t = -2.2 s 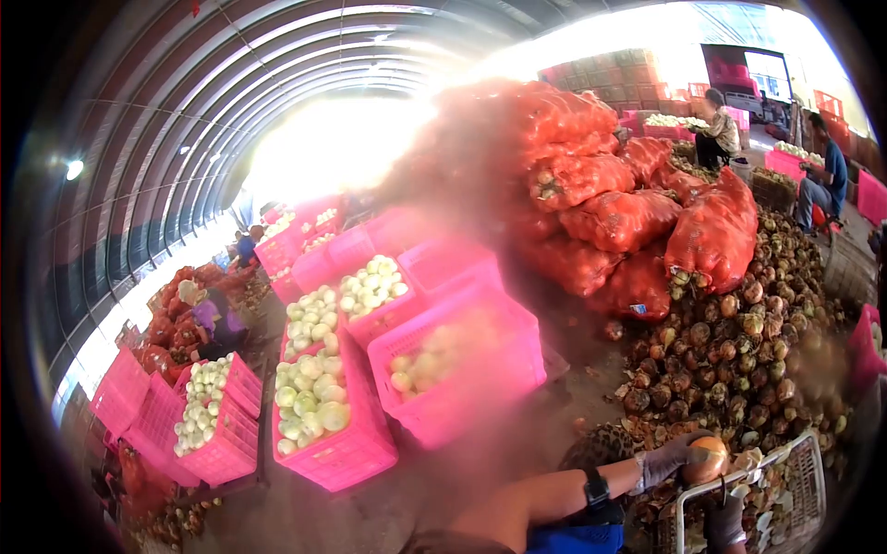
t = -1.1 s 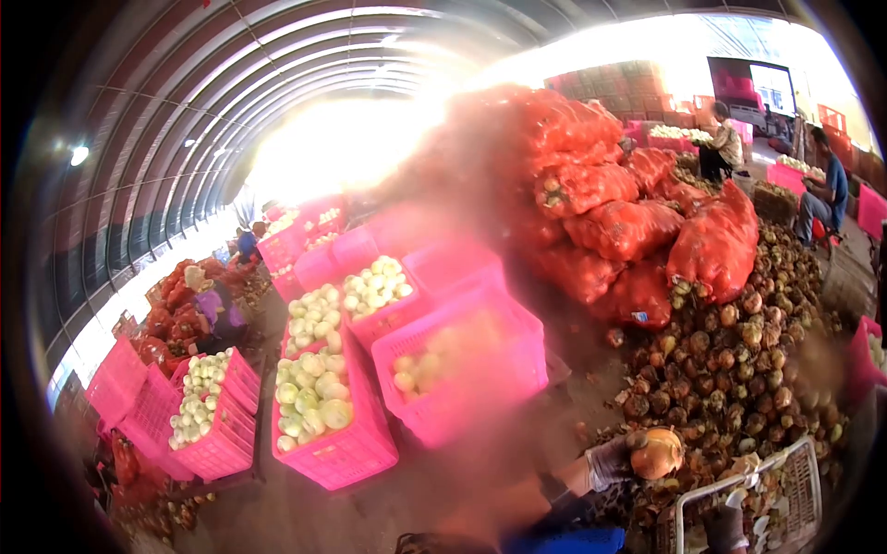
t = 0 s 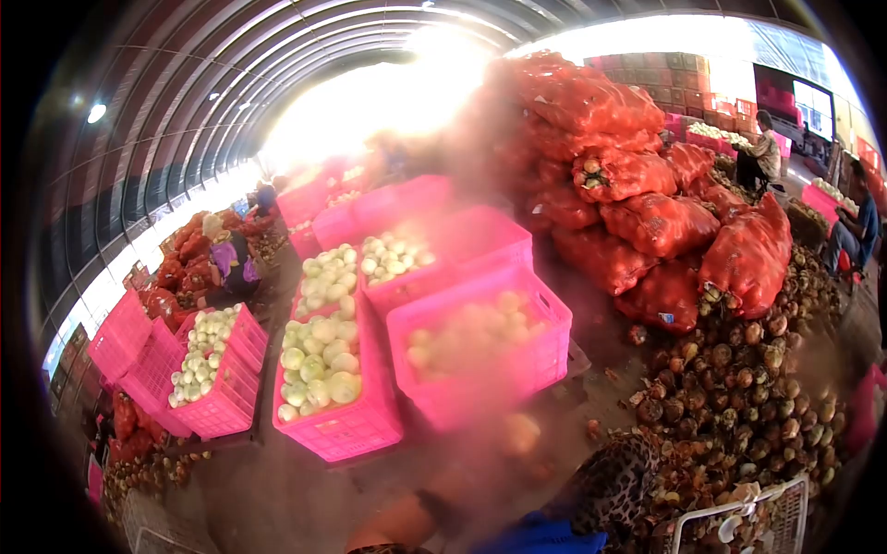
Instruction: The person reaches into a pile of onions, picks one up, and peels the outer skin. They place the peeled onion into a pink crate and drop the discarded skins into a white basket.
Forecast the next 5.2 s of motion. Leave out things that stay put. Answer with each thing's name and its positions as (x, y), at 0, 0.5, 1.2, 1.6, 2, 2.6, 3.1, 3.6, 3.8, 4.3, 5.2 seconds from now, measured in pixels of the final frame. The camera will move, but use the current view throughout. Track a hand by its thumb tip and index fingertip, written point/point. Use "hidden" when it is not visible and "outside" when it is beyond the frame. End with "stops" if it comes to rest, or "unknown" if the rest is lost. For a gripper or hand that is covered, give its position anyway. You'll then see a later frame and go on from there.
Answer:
large onion: (518, 434) (542, 448) (652, 312) (647, 385) (580, 335) (593, 374) (701, 388) (784, 498) (788, 509) (790, 514) (782, 505)
left hand: (501, 401)/(518, 409) (535, 432)/(548, 449) (646, 294)/(655, 305) (626, 346)/(632, 354) (609, 342)/(611, 345) (595, 371)/(597, 368) (696, 379)/(700, 373) (795, 486)/(791, 492) (812, 476)/(796, 502) (786, 518)/(799, 505) (778, 523)/(787, 495)
right hand: (701, 553)/(699, 546) outside/(697, 552) (712, 547)/(716, 546) (694, 553)/(701, 549) outside/(700, 553) outside (715, 531)/(720, 522) (792, 509)/(801, 501) (803, 513)/(802, 511) (776, 549)/(782, 545) (766, 523)/(784, 508)

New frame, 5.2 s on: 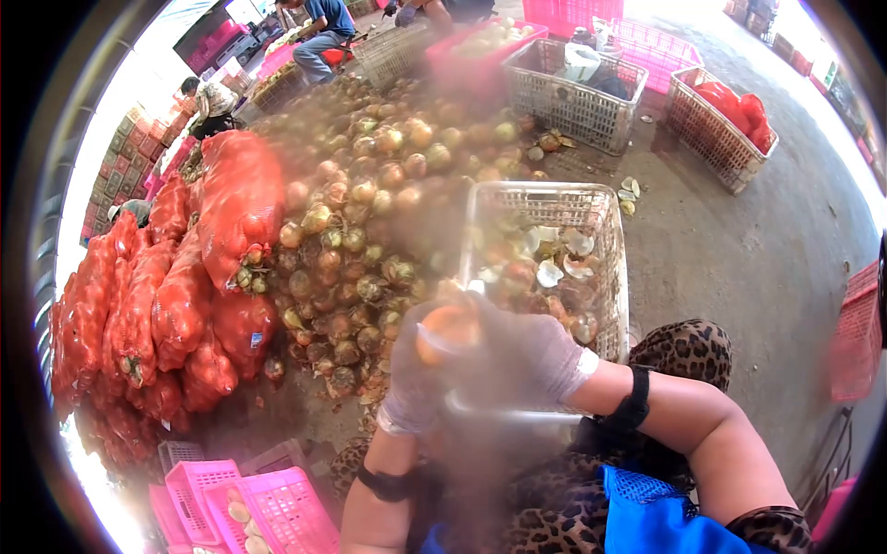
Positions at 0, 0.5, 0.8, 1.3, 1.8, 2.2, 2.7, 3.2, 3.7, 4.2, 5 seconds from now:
large onion: (449, 334) (419, 316) (401, 317) (413, 317) (428, 330) (439, 332) (426, 323) (426, 326) (444, 325) (425, 331) (423, 342)
small paring knife: (441, 341) (444, 343) (447, 344) (467, 296) (488, 245) (506, 239) (418, 345) (469, 275) (467, 267) (466, 268) (402, 357)
left hand: (474, 361)/(443, 304) (430, 346)/(404, 282) (385, 336)/(392, 301) (400, 333)/(402, 298) (417, 353)/(423, 300) (410, 351)/(427, 310) (427, 357)/(400, 295) (408, 373)/(403, 302) (418, 347)/(420, 307) (388, 367)/(396, 306) (419, 370)/(400, 319)
right hand: (474, 357)/(467, 307) (484, 360)/(481, 348) (476, 365)/(467, 317) (467, 345)/(461, 330) (468, 314)/(463, 315) (487, 294)/(488, 297) (464, 361)/(435, 315) (474, 295)/(465, 291) (458, 335)/(458, 328) (466, 312)/(474, 272) (461, 373)/(425, 336)

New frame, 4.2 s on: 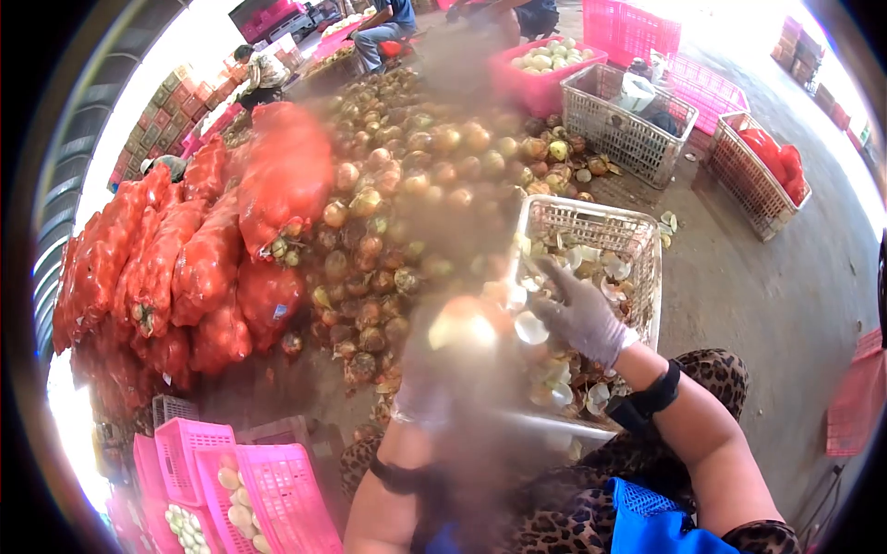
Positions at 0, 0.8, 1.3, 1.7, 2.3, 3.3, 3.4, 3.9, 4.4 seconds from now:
large onion: (464, 328) (458, 339) (479, 339) (466, 326) (472, 328) (251, 473) (237, 515) (237, 515) hidden
small paring knife: (534, 270) (467, 343) (525, 302) hidden hidden hidden hidden (540, 332) (544, 317)
left hand: (469, 347)/(471, 293) (485, 357)/(463, 308) (518, 393)/(472, 290) (498, 350)/(465, 303) (503, 355)/(463, 299) (228, 542)/(224, 519) (241, 538)/(242, 533) (358, 396)/(354, 391) (392, 346)/(382, 324)
right hand: (529, 310)/(539, 275) (521, 366)/(494, 326) (521, 329)/(512, 294) (514, 361)/(492, 317) (540, 318)/(539, 282) (550, 344)/(536, 341) (564, 342)/(554, 346) (546, 360)/(545, 339) (547, 346)/(546, 338)

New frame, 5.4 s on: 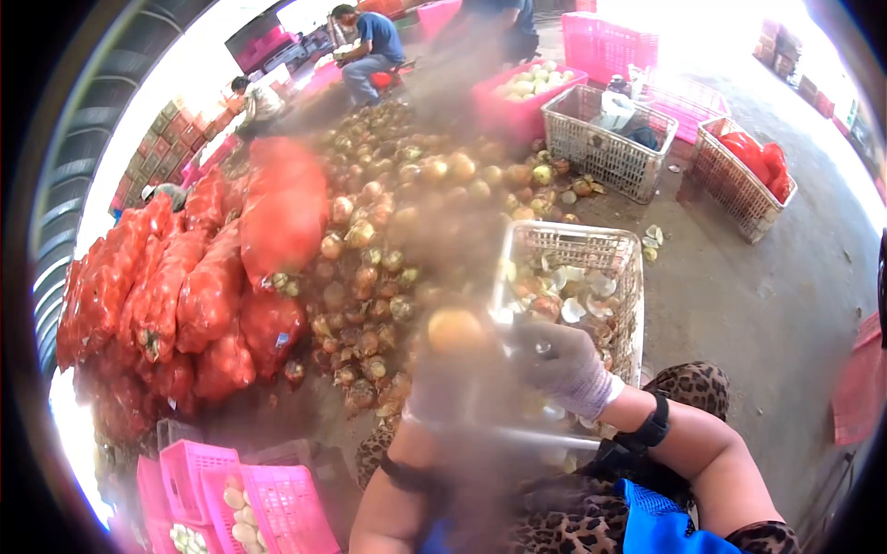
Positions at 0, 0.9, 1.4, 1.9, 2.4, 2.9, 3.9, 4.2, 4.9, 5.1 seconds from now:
yellow onion: (455, 334) (407, 340) (415, 335) (424, 332) (366, 352) (420, 339) (448, 340) (444, 341) (482, 339) (456, 338)
small paring knife: hidden hidden hidden hidden hidden hidden hidden hidden (577, 263) (559, 276)
left hand: (466, 346)/(463, 310) (406, 359)/(408, 304) (411, 358)/(413, 304) (426, 350)/(414, 303) (392, 397)/(388, 334) (421, 364)/(435, 306) (439, 354)/(464, 318) (446, 354)/(454, 320) (477, 369)/(483, 320) (459, 360)/(463, 318)
right hand: (507, 365)/(500, 339) (481, 373)/(467, 360) (467, 376)/(473, 369) (467, 378)/(469, 369) (469, 388)/(468, 382) (492, 388)/(489, 388) (499, 389)/(482, 361) (501, 373)/(495, 358) (551, 310)/(549, 302) (541, 330)/(548, 309)

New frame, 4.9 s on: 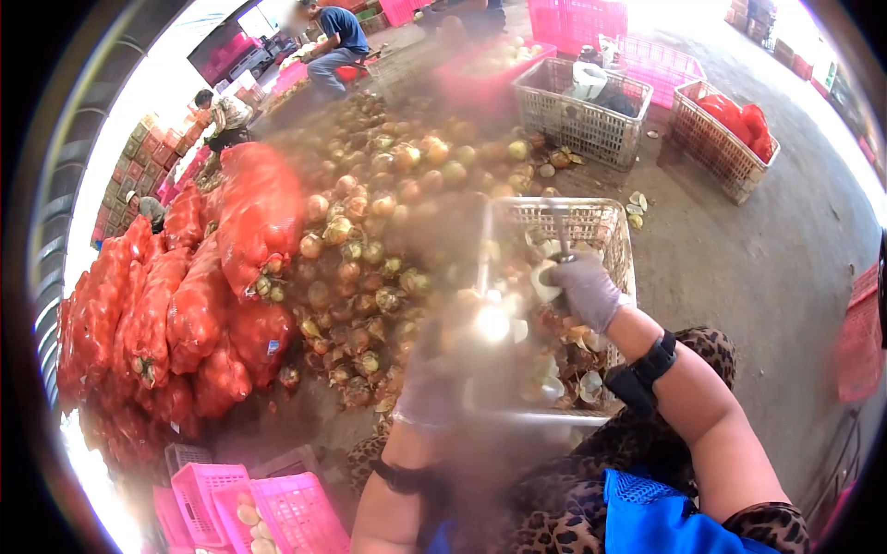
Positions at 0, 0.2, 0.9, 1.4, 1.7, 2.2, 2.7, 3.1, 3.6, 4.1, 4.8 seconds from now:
yellow onion: (468, 325) (441, 327) (462, 308) (458, 325) (470, 327) (425, 317) (440, 313) (456, 311) (479, 322) (456, 313) (449, 314)
small paring knife: (561, 235) (544, 251) (458, 324) (502, 304) (494, 272) hidden hidden hidden (540, 247) hidden hidden
left hand: (465, 358)/(467, 305) (446, 351)/(446, 305) (478, 333)/(460, 293) (470, 344)/(448, 304) (465, 347)/(461, 319) (471, 346)/(423, 288) (484, 352)/(406, 290) (453, 351)/(432, 290) (451, 332)/(471, 291) (473, 338)/(421, 283) (468, 339)/(417, 287)
right hand: (539, 287)/(536, 279) (530, 309)/(536, 287) (509, 351)/(498, 289) (518, 353)/(506, 279) (521, 323)/(509, 278) (482, 379)/(478, 308) (497, 339)/(477, 338) (507, 310)/(506, 292) (531, 301)/(520, 291) (501, 346)/(483, 297) (496, 347)/(473, 295)

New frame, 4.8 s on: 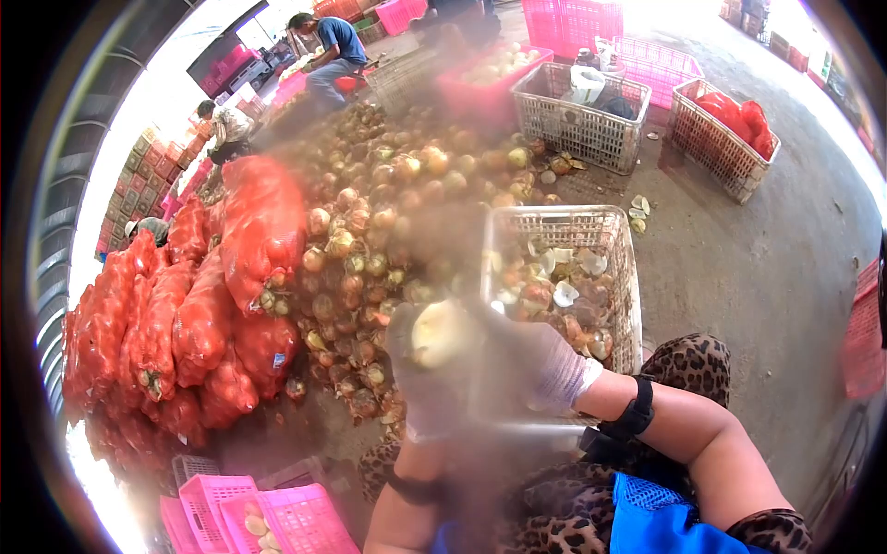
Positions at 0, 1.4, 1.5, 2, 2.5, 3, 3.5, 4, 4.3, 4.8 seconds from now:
yellow onion: (445, 334) (439, 337) (432, 335) (442, 346) (460, 319) (480, 331) (460, 334) (466, 338) (422, 335) (447, 323)
small paring knife: hidden hidden hidden hidden (517, 288) (522, 288) (531, 275) (538, 265) hidden hidden
left hand: (464, 359)/(413, 306) (426, 361)/(425, 300) (420, 364)/(417, 297) (452, 392)/(404, 297) (467, 340)/(439, 307) (450, 353)/(445, 291) (479, 355)/(453, 321) (469, 364)/(447, 329) (425, 350)/(445, 316) (449, 352)/(454, 312)
right hand: (494, 364)/(470, 314) (522, 326)/(508, 286) (514, 331)/(508, 284) (521, 332)/(501, 285) (498, 346)/(489, 337) (507, 324)/(488, 317) (501, 363)/(473, 304) (537, 298)/(535, 285) (516, 330)/(508, 287) (494, 357)/(478, 309)

